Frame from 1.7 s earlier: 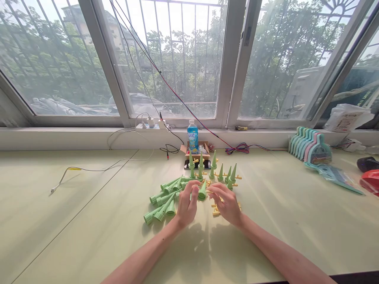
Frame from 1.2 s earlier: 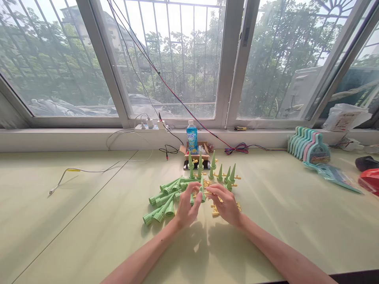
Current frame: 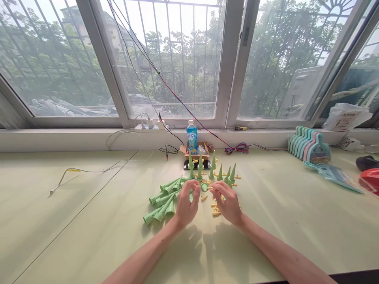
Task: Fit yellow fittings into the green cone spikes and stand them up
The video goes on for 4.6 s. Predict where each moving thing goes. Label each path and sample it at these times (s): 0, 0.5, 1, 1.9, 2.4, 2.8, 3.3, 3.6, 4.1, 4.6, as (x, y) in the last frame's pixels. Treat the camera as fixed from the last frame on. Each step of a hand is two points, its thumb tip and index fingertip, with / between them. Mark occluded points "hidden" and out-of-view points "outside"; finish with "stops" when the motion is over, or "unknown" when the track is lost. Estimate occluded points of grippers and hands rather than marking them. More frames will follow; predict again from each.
green cone spike: (204, 188) (203, 193) (205, 195) (207, 193) (206, 186) (203, 194) (206, 194) (207, 192) (208, 188) (206, 190)
left hand: (197, 187)/(198, 185) (201, 186)/(201, 185) (203, 189)/(203, 184) (205, 194)/(207, 188) (196, 187)/(200, 184) (199, 186)/(203, 187) (201, 190)/(204, 186) (203, 194)/(205, 183) (205, 197)/(208, 185) (201, 188)/(204, 185)
right hand: (214, 190)/(209, 190) (213, 191)/(208, 191) (213, 191)/(209, 191) (213, 190)/(215, 199) (215, 188)/(215, 195) (212, 192)/(208, 195) (213, 191)/(213, 199) (214, 190)/(216, 199) (214, 187)/(217, 198) (214, 189)/(212, 195)

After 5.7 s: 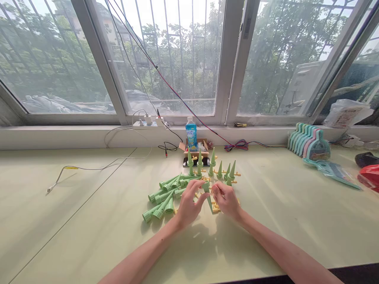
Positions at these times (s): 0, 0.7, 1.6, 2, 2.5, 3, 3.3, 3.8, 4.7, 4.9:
green cone spike: (208, 194) (204, 189) (203, 198) (202, 198) (203, 199) (203, 198) (204, 199) (202, 201) stops
left hand: (207, 192)/(206, 185) (204, 189)/(207, 184) (205, 187)/(207, 181) (205, 185)/(206, 183) (206, 187)/(204, 185) (205, 186)/(204, 184) (206, 184)/(209, 184) (208, 186)/(215, 186) (209, 188)/(212, 196) (209, 188)/(212, 196)
right hand: (214, 186)/(216, 196) (211, 187)/(214, 197) (209, 189)/(212, 199) (209, 191)/(212, 200) (209, 189)/(213, 200) (208, 188)/(214, 199) (209, 190)/(214, 199) (210, 194)/(206, 197) (209, 196)/(210, 202) (208, 196)/(210, 202)

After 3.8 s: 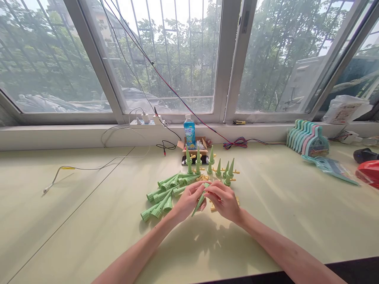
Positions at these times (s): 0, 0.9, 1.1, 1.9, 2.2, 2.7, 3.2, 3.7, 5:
green cone spike: (201, 200) (201, 201) (201, 201) (200, 192) (199, 198) (202, 201) stops
left hand: (206, 185)/(213, 184) (208, 187)/(211, 194) (208, 187)/(211, 195) (200, 182)/(201, 182) (200, 187)/(203, 188) (202, 189)/(203, 187) (195, 187)/(199, 190) (194, 188)/(197, 192) (195, 183)/(197, 186)
right hand: (208, 193)/(205, 196) (207, 195)/(208, 200) (207, 195)/(208, 200) (214, 181)/(211, 183) (212, 182)/(210, 179) (211, 185)/(208, 186) stops

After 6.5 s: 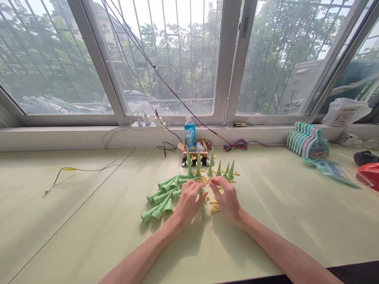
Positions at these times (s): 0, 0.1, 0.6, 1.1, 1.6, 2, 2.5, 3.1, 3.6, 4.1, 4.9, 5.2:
green cone spike: (203, 203) (203, 203) (202, 202) (198, 195) (199, 195) (200, 195) (198, 195) (199, 191) stops
left hand: (206, 192)/(206, 189) (206, 193)/(207, 190) (202, 190)/(206, 190) (195, 184)/(201, 183) (196, 184)/(200, 183) (197, 185)/(201, 184) (198, 183)/(200, 181) (205, 190)/(204, 178) (204, 191)/(203, 179) (205, 192)/(205, 181) stops
right hand: (212, 183)/(209, 183) (214, 182)/(210, 181) (213, 182)/(209, 182) (213, 183)/(208, 181) (211, 184)/(207, 183) (209, 187)/(205, 185) (207, 189)/(204, 187) (210, 186)/(206, 184) stops

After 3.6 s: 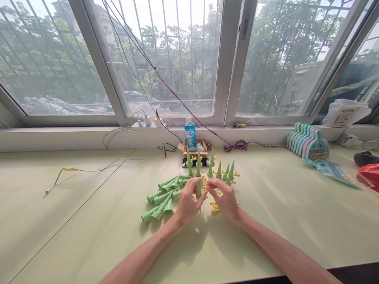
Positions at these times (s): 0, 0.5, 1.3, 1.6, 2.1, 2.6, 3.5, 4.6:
right hand: (209, 187)/(206, 185) (209, 187)/(206, 185) (210, 187)/(206, 185) (211, 186)/(206, 187) (208, 190)/(205, 187) (208, 187)/(209, 195) (208, 188)/(212, 199) (208, 187)/(213, 201)

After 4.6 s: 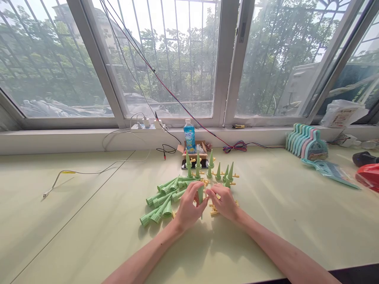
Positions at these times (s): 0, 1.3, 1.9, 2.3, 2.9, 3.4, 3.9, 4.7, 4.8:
right hand: (208, 189)/(213, 203) (207, 191)/(206, 195) (208, 188)/(212, 200) (208, 191)/(206, 190) (209, 189)/(211, 198) (208, 190)/(206, 192) (209, 189)/(209, 198) (210, 187)/(211, 198) (211, 186)/(213, 197)

